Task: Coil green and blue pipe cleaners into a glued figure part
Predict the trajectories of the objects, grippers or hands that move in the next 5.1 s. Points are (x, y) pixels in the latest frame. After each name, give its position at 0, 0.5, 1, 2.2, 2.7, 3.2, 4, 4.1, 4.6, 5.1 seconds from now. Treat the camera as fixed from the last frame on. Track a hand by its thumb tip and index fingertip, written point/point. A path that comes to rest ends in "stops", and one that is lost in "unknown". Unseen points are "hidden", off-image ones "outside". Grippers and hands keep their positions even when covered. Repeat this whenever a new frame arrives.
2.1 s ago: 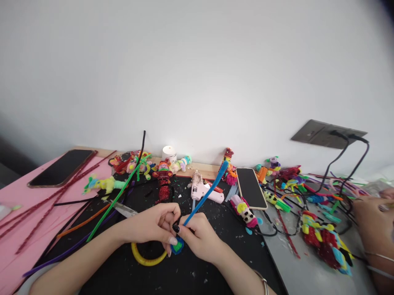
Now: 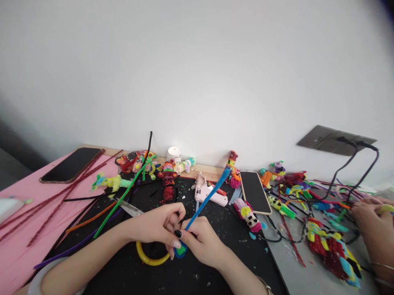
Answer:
blue pipe cleaner with green coiled end: (203, 205) (202, 204) (219, 198) (225, 207) (216, 202) (203, 199) (192, 196) (193, 195) (203, 195) (219, 196)
left hand: (180, 251)/(181, 225) (180, 250)/(179, 225) (187, 221)/(185, 209) (187, 219)/(184, 211) (187, 227)/(182, 216) (187, 231)/(181, 218) (186, 237)/(183, 220) (187, 237)/(184, 220) (187, 231)/(182, 217) (190, 216)/(186, 211)
right hand: (178, 232)/(182, 249) (179, 231)/(182, 248) (196, 207)/(197, 224) (194, 212)/(192, 227) (189, 217)/(191, 231) (187, 218)/(190, 233) (185, 223)/(194, 235) (185, 223)/(194, 235) (188, 218)/(193, 229) (196, 209)/(194, 214)

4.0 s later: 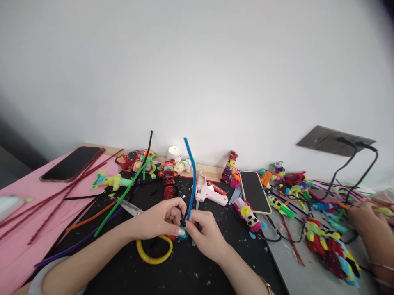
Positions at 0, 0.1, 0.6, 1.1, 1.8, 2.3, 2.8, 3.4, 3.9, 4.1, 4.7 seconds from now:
blue pipe cleaner with green coiled end: (193, 195) (193, 194) (203, 194) (219, 195) (218, 193) (221, 195) (225, 199) (218, 196) (216, 194) (211, 193) (232, 217)
left hand: (186, 235)/(184, 219) (187, 235)/(184, 219) (187, 229)/(183, 216) (190, 214)/(186, 210) (188, 216)/(186, 212) (188, 213)/(185, 209) (186, 214)/(186, 213) (188, 215)/(185, 214) (189, 220)/(186, 219) stops
right hand: (185, 221)/(194, 233) (185, 221)/(194, 233) (188, 217)/(193, 228) (196, 207)/(194, 213) (196, 208)/(194, 212) (196, 209)/(194, 211) (196, 208)/(195, 213) (198, 206)/(197, 211) (196, 208)/(195, 213) (194, 209)/(195, 213) (188, 216)/(196, 218)

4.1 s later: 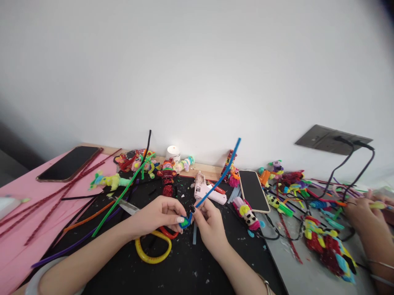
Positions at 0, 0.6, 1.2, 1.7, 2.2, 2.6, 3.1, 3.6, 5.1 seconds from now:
blue pipe cleaner with green coiled end: (209, 193) (230, 216) (223, 207) (213, 202) (214, 203) (215, 202) (206, 193) (195, 176) (190, 177)
pink hot glue gun: (202, 190) (202, 190) (202, 190) (202, 190) (202, 190) (202, 190) (202, 190) (203, 192) (210, 196)
left hand: (187, 221)/(185, 220) (186, 219)/(183, 218) (186, 215)/(188, 216) (186, 215)/(185, 209) (186, 209)/(184, 203) (187, 213)/(184, 210) (185, 210)/(183, 205) (178, 194)/(176, 188) (177, 195)/(176, 190)
right hand: (192, 208)/(193, 212) (187, 215)/(195, 218) (189, 211)/(197, 215) (192, 205)/(197, 212) (194, 204)/(197, 212) (197, 202)/(200, 213) (202, 199)/(200, 207) (212, 202)/(210, 186) (200, 206)/(198, 192)

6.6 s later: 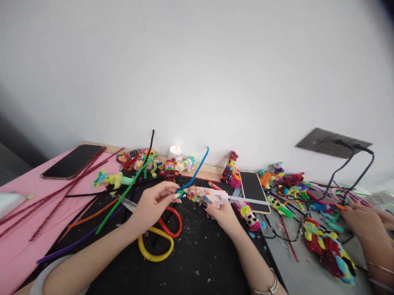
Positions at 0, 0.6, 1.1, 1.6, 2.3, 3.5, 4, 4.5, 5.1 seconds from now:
blue pipe cleaner with green coiled end: (194, 177) (196, 174) (195, 173) (195, 173) (196, 171) (219, 203) (222, 212) (224, 218) (223, 218)
pink hot glue gun: (212, 196) (212, 195) hidden hidden (203, 193) stops
left hand: (178, 194)/(179, 190) (178, 194)/(178, 189) (177, 193)/(177, 189) (177, 192)/(177, 188) (178, 193)/(178, 188) (185, 203)/(184, 199) (185, 200)/(182, 194) (185, 200)/(183, 193) (185, 200)/(182, 196)

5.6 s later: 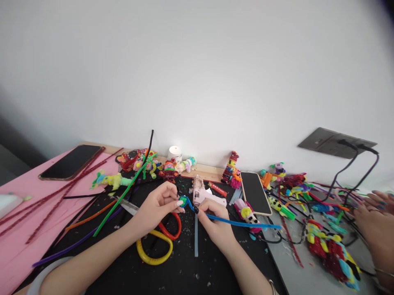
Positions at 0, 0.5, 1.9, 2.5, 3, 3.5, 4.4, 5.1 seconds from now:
blue pipe cleaner with green coiled end: (224, 220) (224, 220) (224, 220) (223, 220) (222, 224) (222, 227) (224, 228) (224, 222)
left hand: (184, 201)/(176, 197) (184, 203)/(181, 198) (183, 201)/(171, 198) (183, 201)/(166, 201) (183, 203)/(165, 204) (185, 204)/(166, 206) (186, 211)/(168, 211) (183, 209)/(167, 215)
right hand: (197, 209)/(200, 219) (198, 208)/(201, 218) (198, 209)/(201, 219) (197, 210)/(200, 220) (193, 214)/(193, 220) (192, 216)/(190, 218) (191, 216)/(189, 222) (192, 212)/(189, 217)

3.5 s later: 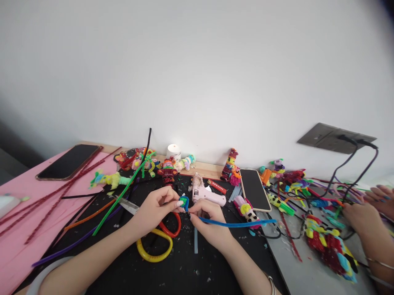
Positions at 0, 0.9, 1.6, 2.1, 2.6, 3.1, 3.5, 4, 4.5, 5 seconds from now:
blue pipe cleaner with green coiled end: (222, 224) (223, 225) (223, 219) (222, 217) (222, 217) stops
left hand: (183, 202)/(165, 204) (185, 209)/(167, 209) (182, 207)/(167, 213) (182, 207)/(166, 214) (182, 206)/(166, 212) (181, 204)/(166, 210) (182, 204)/(166, 211) (182, 203)/(175, 200) (180, 201)/(171, 205) (180, 201)/(170, 205)
right hand: (191, 214)/(189, 216) (190, 214)/(189, 220) (191, 210)/(188, 215) (190, 211)/(189, 212) (190, 212)/(189, 212) (191, 211)/(188, 210) (191, 211)/(189, 209) (193, 207)/(192, 206) stops

